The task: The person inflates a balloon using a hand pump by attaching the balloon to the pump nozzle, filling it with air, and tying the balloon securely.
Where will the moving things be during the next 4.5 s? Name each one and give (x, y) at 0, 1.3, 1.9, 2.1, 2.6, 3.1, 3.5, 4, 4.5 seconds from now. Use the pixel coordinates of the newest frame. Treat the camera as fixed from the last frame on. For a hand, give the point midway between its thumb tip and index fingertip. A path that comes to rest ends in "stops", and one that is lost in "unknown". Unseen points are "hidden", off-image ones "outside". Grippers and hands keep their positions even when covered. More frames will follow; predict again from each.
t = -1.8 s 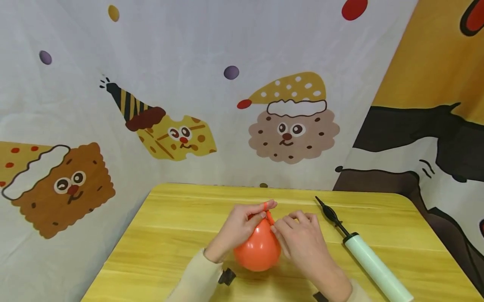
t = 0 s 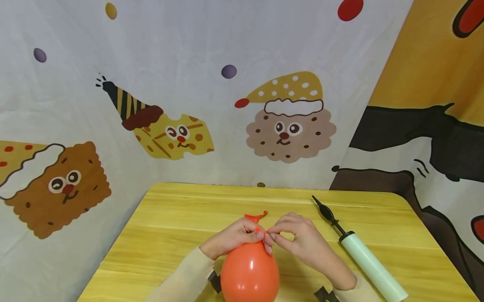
round inflated orange balloon: (250, 273) (259, 278) (262, 278) (261, 272) (267, 254) (268, 246) (271, 258) (269, 267) (256, 272)
left hand: (270, 241) (278, 247) (278, 245) (274, 237) (273, 221) (269, 214) (267, 218) (273, 221) (273, 234)
right hand: (270, 237) (284, 243) (283, 247) (280, 242) (277, 228) (277, 225) stops

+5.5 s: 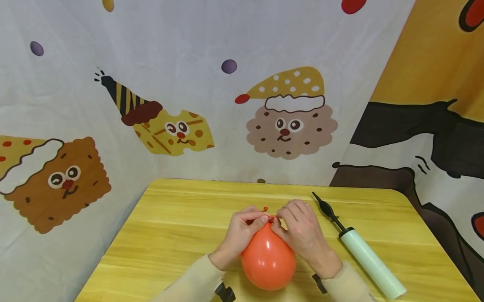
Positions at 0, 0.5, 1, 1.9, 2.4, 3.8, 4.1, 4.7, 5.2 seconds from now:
round inflated orange balloon: (268, 259) (264, 258) (269, 251) (272, 233) (269, 226) (178, 204) (178, 204) (198, 184) (198, 184)
left hand: (272, 218) (267, 214) (268, 214) (257, 212) (260, 218) (174, 195) (171, 193) (202, 200) (251, 213)
right hand: (280, 218) (278, 224) (272, 221) (278, 217) (279, 211) (303, 211) (301, 213) (301, 223) (308, 231)

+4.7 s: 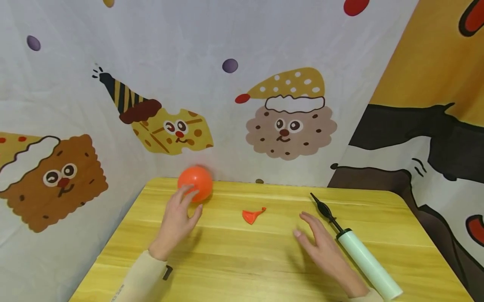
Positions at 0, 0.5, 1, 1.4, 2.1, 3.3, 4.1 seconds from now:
small limp orange balloon: (252, 216) (252, 216) (264, 210) (267, 210) (263, 214) (272, 229) (267, 231)
left hand: (201, 200) (250, 214) (262, 214) (257, 215) (256, 217) (265, 233) (263, 235)
right hand: (300, 223) (307, 231) (310, 238) (308, 239) (300, 236) (271, 230) (268, 234)

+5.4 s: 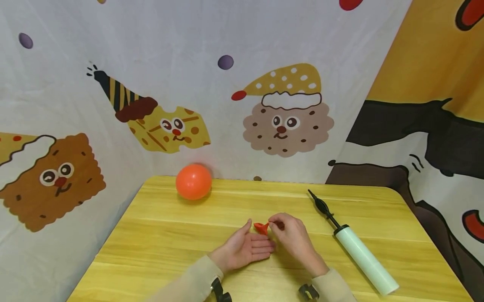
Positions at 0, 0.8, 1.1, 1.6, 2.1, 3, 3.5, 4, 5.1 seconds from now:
small limp orange balloon: (262, 227) (267, 232) (268, 232) (264, 231) (235, 207) (229, 204) (231, 199) (235, 201) (236, 199)
mint green hand pump: (357, 249) (357, 249) (357, 249) (354, 243) (352, 246) (330, 247) (309, 256) (302, 256) (293, 250)
left hand: (261, 231) (260, 228) (263, 232) (261, 231) (235, 210) (231, 198) (235, 194) (238, 198) (253, 203)
right hand: (271, 224) (278, 226) (308, 220) (340, 226) (350, 241) (326, 245) (305, 261) (298, 261) (289, 254)

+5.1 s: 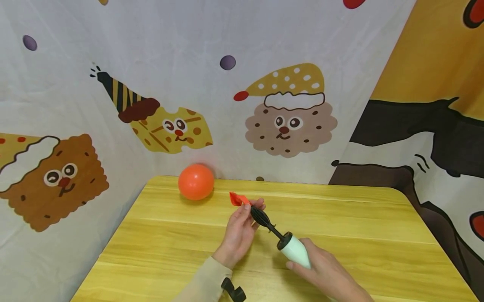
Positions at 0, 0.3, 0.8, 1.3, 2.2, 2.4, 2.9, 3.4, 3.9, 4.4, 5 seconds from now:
small limp orange balloon: (238, 200) (249, 200) (245, 191) (238, 187) (227, 185) (225, 186) (223, 188) (227, 180) (228, 182) (227, 185) (215, 175)
mint green hand pump: (296, 252) (293, 252) (288, 248) (281, 250) (269, 240) (269, 240) (264, 243) stops
left hand: (255, 204) (265, 209) (255, 196) (251, 191) (237, 187) (235, 191) (236, 194) (238, 188) (236, 189) (236, 192) (227, 184)
right hand: (292, 256) (287, 252) (280, 245) (272, 247) (269, 246) (270, 248) (264, 247) (267, 248) (266, 248) (266, 249) (270, 252)

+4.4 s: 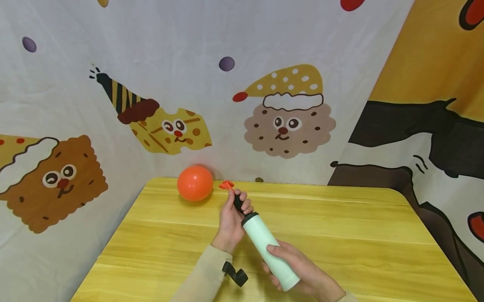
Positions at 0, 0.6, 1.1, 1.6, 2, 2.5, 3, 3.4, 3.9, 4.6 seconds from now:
small limp orange balloon: (226, 185) (214, 175) (217, 181) (218, 189) (194, 164) (192, 167) (211, 170) (222, 188) (220, 192) (192, 165)
mint green hand pump: (264, 241) (263, 242) (268, 243) (263, 244) (266, 249) (269, 252) (260, 238) (262, 240) (261, 242) (263, 248)
left hand: (235, 192) (226, 184) (227, 179) (230, 190) (215, 180) (215, 182) (234, 191) (233, 186) (235, 193) (213, 180)
right hand: (265, 250) (269, 252) (274, 254) (266, 254) (274, 261) (275, 266) (263, 245) (266, 245) (264, 249) (270, 263)

